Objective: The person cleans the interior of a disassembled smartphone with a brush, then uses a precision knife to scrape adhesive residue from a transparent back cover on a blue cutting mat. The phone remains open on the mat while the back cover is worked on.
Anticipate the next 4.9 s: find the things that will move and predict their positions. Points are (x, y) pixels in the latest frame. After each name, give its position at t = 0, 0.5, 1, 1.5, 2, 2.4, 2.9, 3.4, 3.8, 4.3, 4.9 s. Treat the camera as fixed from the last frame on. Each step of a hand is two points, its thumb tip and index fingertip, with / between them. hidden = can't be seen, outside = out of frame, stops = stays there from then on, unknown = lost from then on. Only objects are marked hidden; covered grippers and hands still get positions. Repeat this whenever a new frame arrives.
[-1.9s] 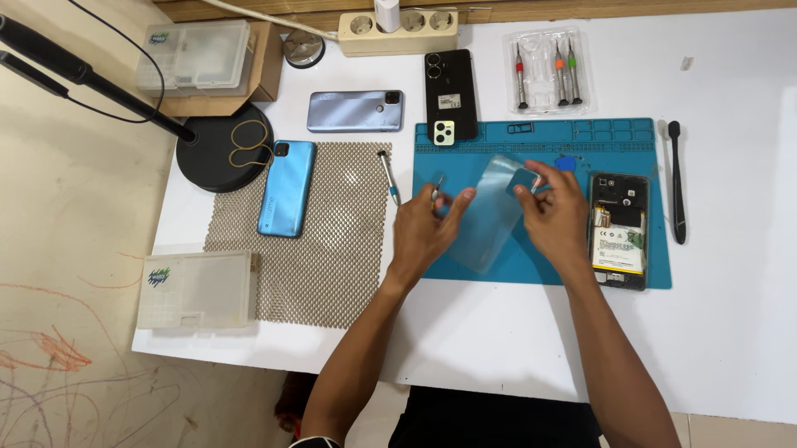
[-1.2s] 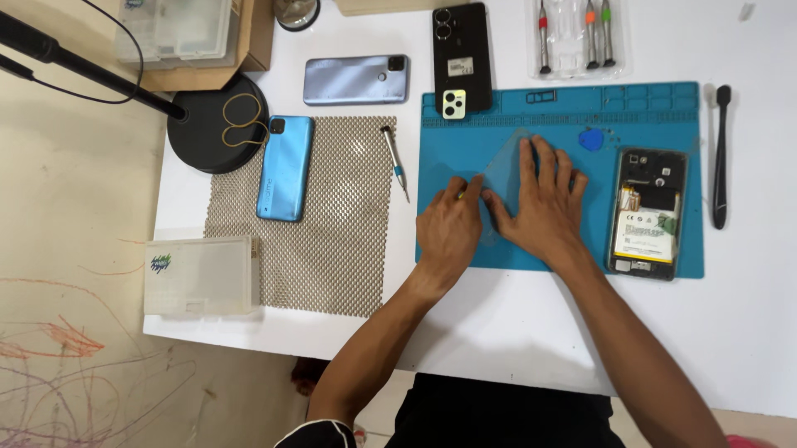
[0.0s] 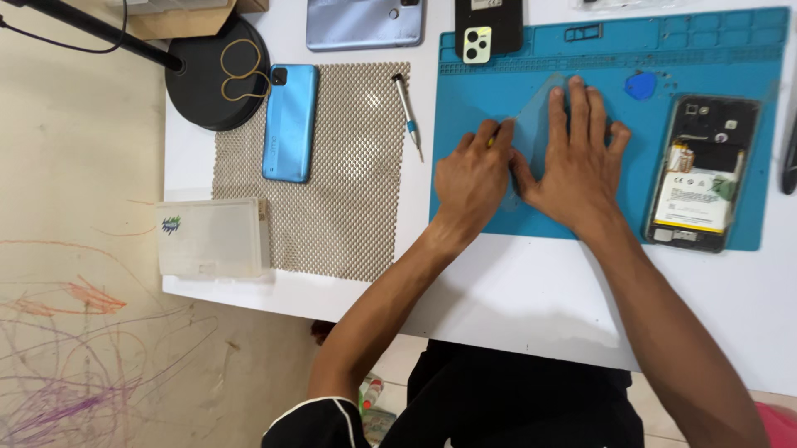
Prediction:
left hand: (502, 149)/(507, 123) (504, 152)/(506, 128) (499, 152)/(502, 127) (500, 153)/(502, 126) (499, 153)/(503, 127) (498, 154)/(503, 128) (495, 146)/(492, 134) (508, 158)/(510, 139) (510, 153)/(509, 141) (511, 153)/(521, 123) (510, 156)/(518, 133)
right hand: (516, 162)/(562, 96) (515, 165)/(563, 96) (514, 165)/(560, 98) (516, 167)/(557, 100) (513, 170)/(557, 103) (515, 168)/(559, 102) (515, 170)/(560, 109) (519, 172)/(557, 112) (521, 172)/(557, 111) stops

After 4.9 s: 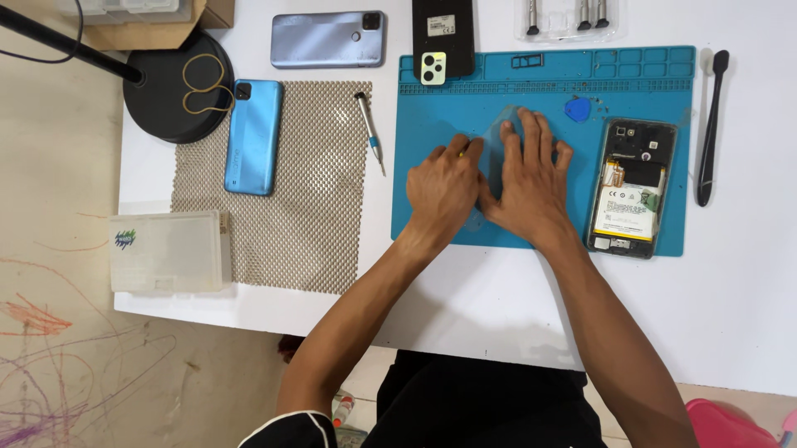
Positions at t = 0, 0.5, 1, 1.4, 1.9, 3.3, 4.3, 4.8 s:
yellow-handled precision knife: (462, 154) (475, 130) (474, 138) hidden hidden hidden hidden hidden
left hand: (468, 169)/(474, 147) (478, 139)/(483, 125) (475, 144)/(480, 133) (489, 133)/(492, 121) (496, 131)/(494, 117) (493, 128)/(496, 113) (500, 127)/(498, 113) (499, 132)/(497, 123)

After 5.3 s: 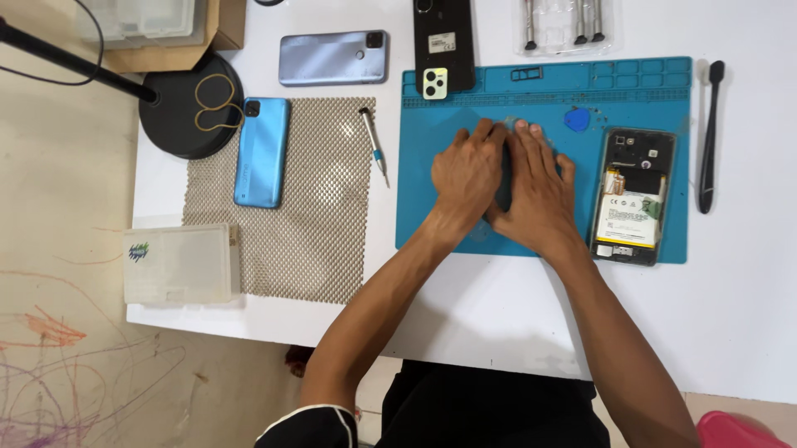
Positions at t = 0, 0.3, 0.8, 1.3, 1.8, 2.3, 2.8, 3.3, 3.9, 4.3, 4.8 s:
yellow-handled precision knife: hidden (486, 137) (483, 135) (473, 140) (473, 139) (480, 137) (480, 130) (457, 138) (464, 126) (430, 133) hidden
left hand: (488, 145)/(495, 128) (484, 144)/(492, 127) (485, 144)/(492, 130) (475, 149)/(491, 126) (476, 147)/(491, 125) (479, 148)/(492, 126) (486, 135)/(499, 111) (483, 148)/(474, 119) (466, 135)/(456, 138) (441, 131)/(430, 147) (451, 175)/(452, 158)
right hand: (483, 205)/(513, 131) (488, 200)/(513, 133) (484, 204)/(516, 133) (482, 200)/(515, 134) (481, 202)/(514, 135) (483, 202)/(513, 134) (482, 200)/(511, 134) (488, 195)/(528, 130) (501, 208)/(516, 136) (513, 207)/(509, 153) (477, 193)/(493, 141)

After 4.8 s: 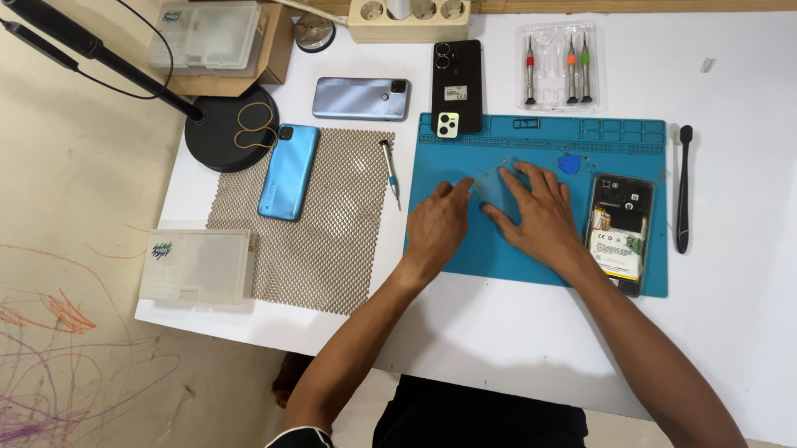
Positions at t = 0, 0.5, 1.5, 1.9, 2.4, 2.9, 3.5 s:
transparent phone back cover: (511, 210) (505, 203) (501, 199) stops

